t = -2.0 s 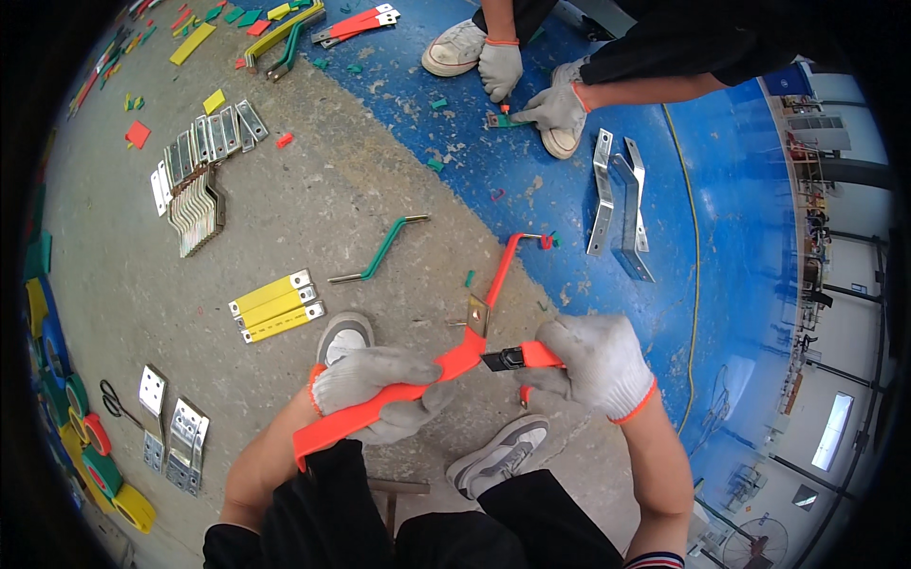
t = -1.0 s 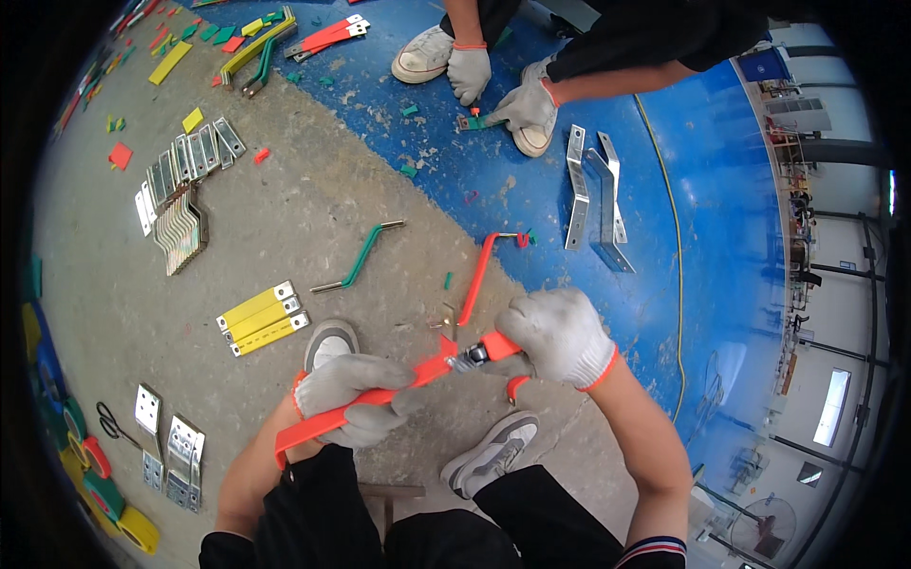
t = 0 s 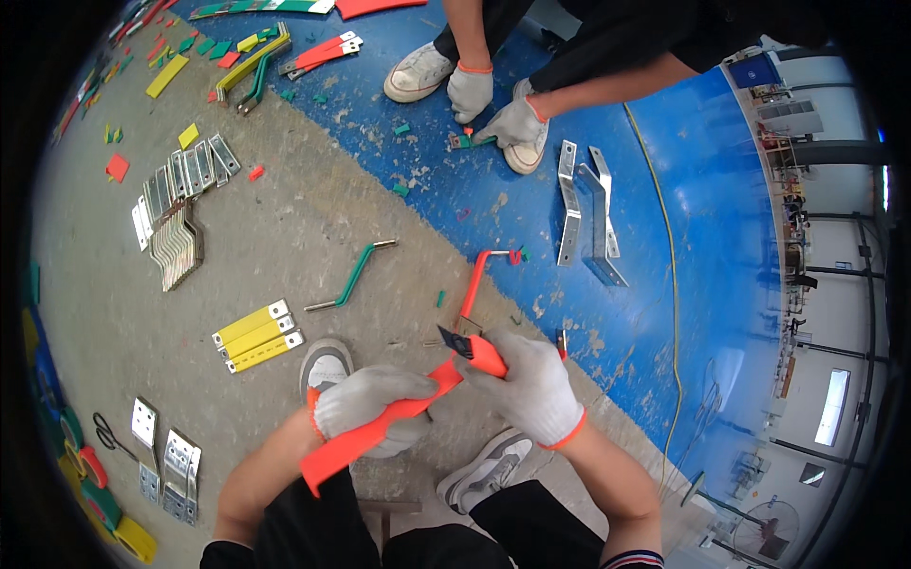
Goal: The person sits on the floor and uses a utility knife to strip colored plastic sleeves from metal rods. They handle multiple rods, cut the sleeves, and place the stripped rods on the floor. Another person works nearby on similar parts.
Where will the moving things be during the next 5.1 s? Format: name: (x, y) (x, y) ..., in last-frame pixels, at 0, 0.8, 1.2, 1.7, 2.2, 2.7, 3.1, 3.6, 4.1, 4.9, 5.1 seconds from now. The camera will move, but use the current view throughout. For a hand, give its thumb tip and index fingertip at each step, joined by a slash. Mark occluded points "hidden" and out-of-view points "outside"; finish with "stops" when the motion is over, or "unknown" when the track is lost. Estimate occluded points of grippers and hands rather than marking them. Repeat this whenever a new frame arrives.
bent metal bar with red sleeve: (399, 411) (447, 346) (436, 362) (409, 380) (405, 368) (393, 354) (373, 335) (397, 341) (394, 368) (379, 373) (370, 374)
red and black utility knife: (484, 356) (543, 329) (578, 334) (550, 386) (511, 413) (478, 429) (479, 423) (480, 363) (473, 379) (463, 408) (448, 400)
left hand: (429, 387)/(425, 409) (453, 367)/(431, 369) (447, 367)/(426, 365) (416, 384)/(406, 375) (424, 385)/(430, 373) (358, 294)/(393, 303) (378, 302)/(386, 319) (424, 355)/(423, 328) (413, 382)/(409, 356) (406, 378)/(397, 356) (396, 379)/(384, 367)
right hand: (466, 368)/(486, 352) (502, 331)/(503, 344) (537, 342)/(544, 361) (525, 396)/(534, 404) (470, 418)/(461, 414) (438, 422)/(424, 428) (462, 409)/(446, 413) (468, 345)/(462, 358) (452, 372)/(450, 379) (443, 401)/(439, 410) (439, 400)/(432, 409)

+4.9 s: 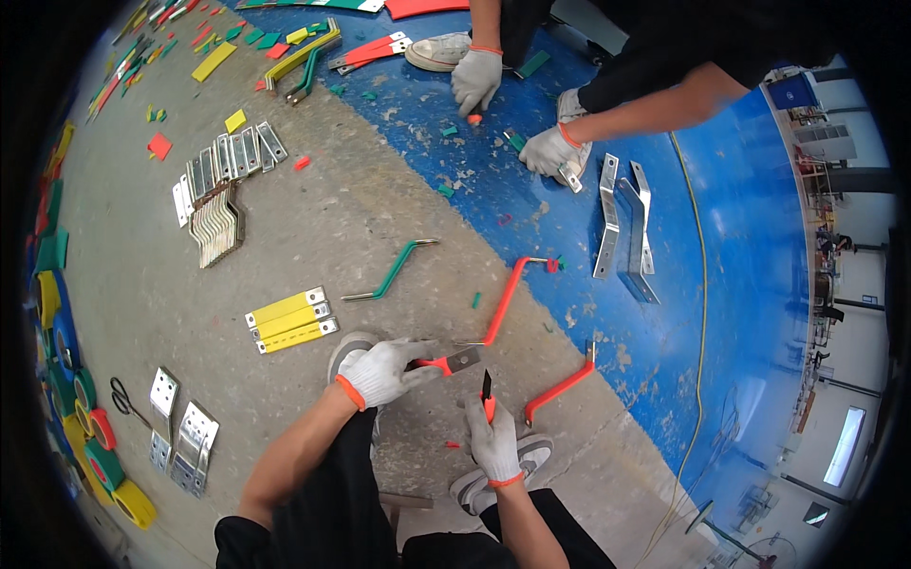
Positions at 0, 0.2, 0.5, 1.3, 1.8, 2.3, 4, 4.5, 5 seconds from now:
bent metal bar with red sleeve: (410, 367) (401, 367) (396, 367) (416, 373) (411, 378) (415, 378) (412, 377) (443, 352) (427, 400)
red and black utility knife: (488, 408) (474, 400) (445, 390) (455, 395) (457, 396) (457, 401) (453, 416) (481, 382) (463, 340)
left hand: (436, 374)/(430, 352) (427, 374)/(415, 361) (419, 372)/(414, 363) (437, 375)/(438, 362) (434, 380)/(431, 373) (434, 378)/(431, 373) (436, 389)/(431, 364) (447, 361)/(436, 347) (438, 358)/(436, 350)
right hand: (470, 400)/(464, 409) (466, 398)/(458, 406) (444, 396)/(443, 402) (456, 398)/(451, 402) (456, 400)/(452, 406) (452, 414)/(458, 412) (449, 420)/(456, 411) (471, 392)/(479, 379) (453, 349)/(478, 345)

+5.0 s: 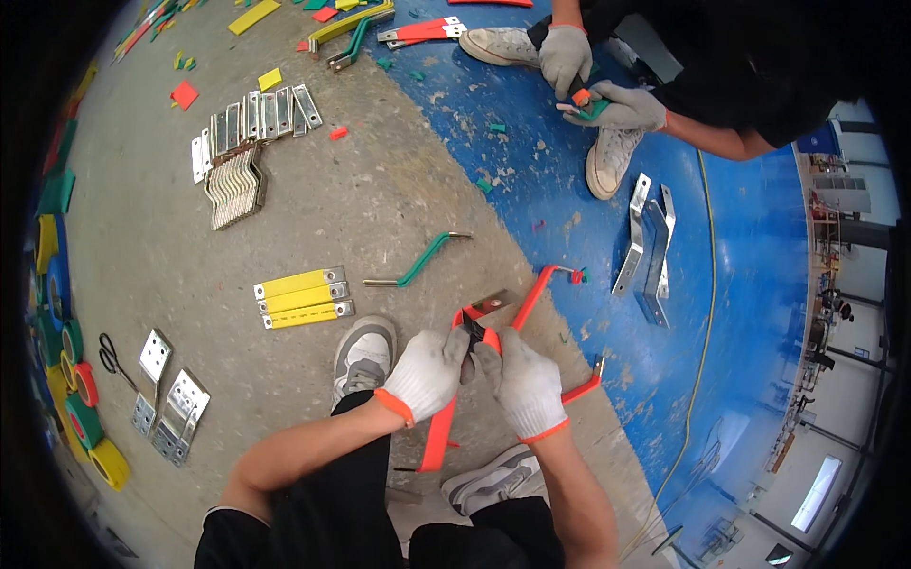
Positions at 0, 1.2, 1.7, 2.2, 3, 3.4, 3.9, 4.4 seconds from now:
bent metal bar with red sleeve: (446, 398) (424, 403) (477, 398) (438, 359) (445, 389) (450, 393) (446, 397) (400, 392)
red and black utility knife: (491, 341) (543, 370) (544, 343) (572, 390) (556, 407) (552, 413) (551, 416) (557, 441)
left hand: (463, 356)/(461, 348) (440, 366)/(444, 348) (518, 386)/(504, 383) (487, 384)/(485, 361) (483, 413)/(472, 400) (492, 418)/(468, 403) (493, 425)/(459, 407) (445, 416)/(437, 410)
right hand: (481, 349)/(505, 348) (535, 376)/(548, 374) (536, 347)/(554, 346) (551, 404)/(558, 394) (536, 432)/(550, 399) (532, 437)/(548, 407) (527, 442)/(548, 413) (531, 466)/(549, 429)

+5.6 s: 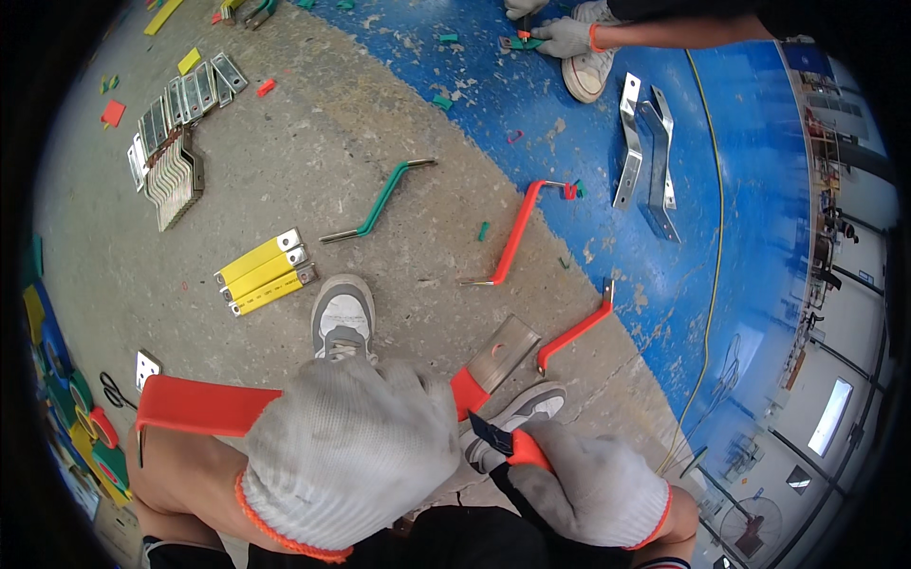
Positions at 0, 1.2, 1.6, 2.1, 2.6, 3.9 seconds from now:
bent metal bar with red sleeve: (327, 413) (337, 416) (338, 415) (340, 414) (340, 414) (350, 393)
left hand: (387, 435)/(385, 396) (396, 412)/(386, 406) (398, 416)/(391, 407) (395, 422)/(387, 407) (396, 425)/(388, 406) (410, 418)/(395, 410)
right hand: (509, 480)/(533, 439) (510, 479)/(540, 452) (517, 475)/(548, 451) (513, 477)/(544, 455) (508, 480)/(540, 460) (507, 472)/(532, 443)

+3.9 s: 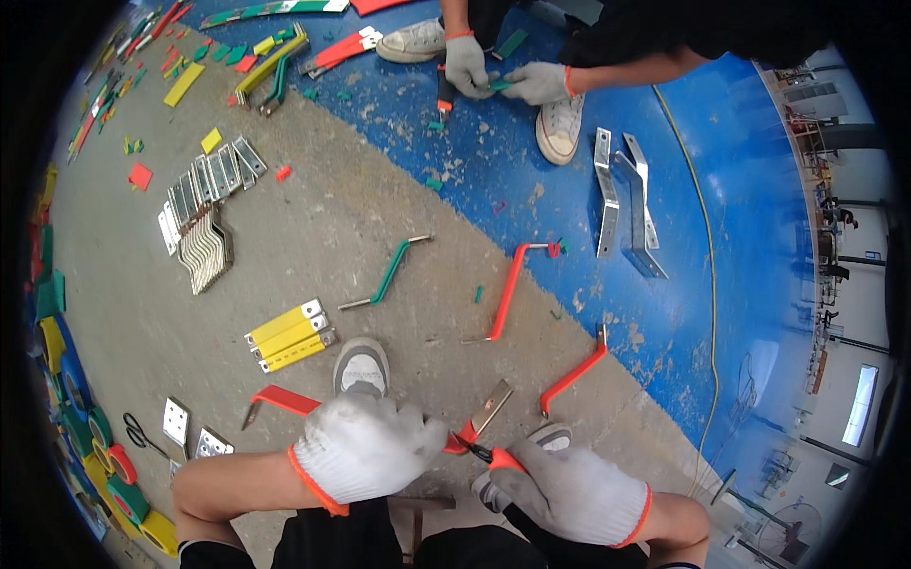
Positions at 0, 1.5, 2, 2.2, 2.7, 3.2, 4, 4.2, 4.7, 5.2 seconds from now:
bent metal bar with red sleeve: (367, 425) (390, 431) (398, 411) (389, 408) (398, 415) (384, 410) (405, 422) (408, 412) (411, 400) (401, 408)
red and black utility knife: (504, 461) (541, 416) (496, 382) (487, 388) (498, 398) (450, 362) (499, 387) (503, 378) (533, 378) (528, 354)
left hand: (416, 445)/(403, 437) (442, 452)/(426, 441) (458, 421)/(430, 415) (452, 413)/(424, 408) (451, 422)/(431, 416) (445, 423)/(420, 415) (429, 418)/(433, 447) (437, 404)/(447, 430) (445, 402)/(442, 400) (422, 401)/(430, 421)
right hand: (495, 484)/(519, 462) (543, 435)/(561, 408) (471, 400)/(486, 375) (464, 400)/(482, 385) (476, 408)/(489, 400) (473, 375)/(478, 354) (492, 393)/(443, 370) (447, 397)/(442, 387) (481, 389)/(472, 387) (493, 359)/(499, 323)

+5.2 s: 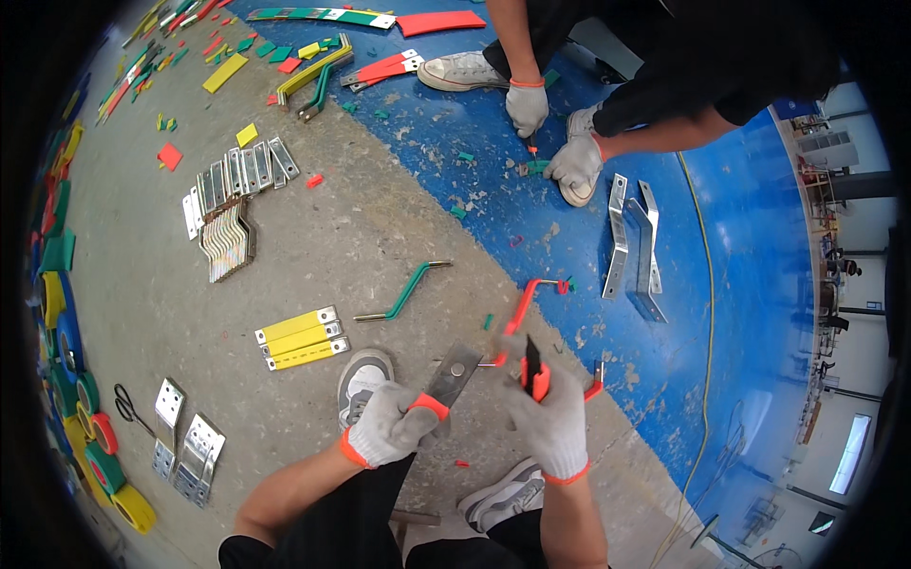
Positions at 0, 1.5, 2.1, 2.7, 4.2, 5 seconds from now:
bent metal bar with red sleeve: (410, 418) (408, 364) (467, 357) (472, 316) (462, 311) (462, 311)
red and black utility knife: (535, 378) (466, 427) (459, 434) (499, 388) (523, 429) (512, 347)
bent metal bar with red sleeve: (518, 314) (518, 314) (518, 314) (518, 314) (498, 389) (485, 366)
left hand: (431, 414)/(436, 434) (384, 327)/(399, 334) (443, 379)/(434, 361) (449, 328)/(453, 316) (478, 402)/(483, 375) (476, 409)/(463, 385)
right hand: (503, 380)/(512, 349) (445, 418)/(437, 434) (436, 430)/(435, 440) (485, 383)/(495, 384) (529, 387)/(520, 390) (497, 343)/(505, 348)

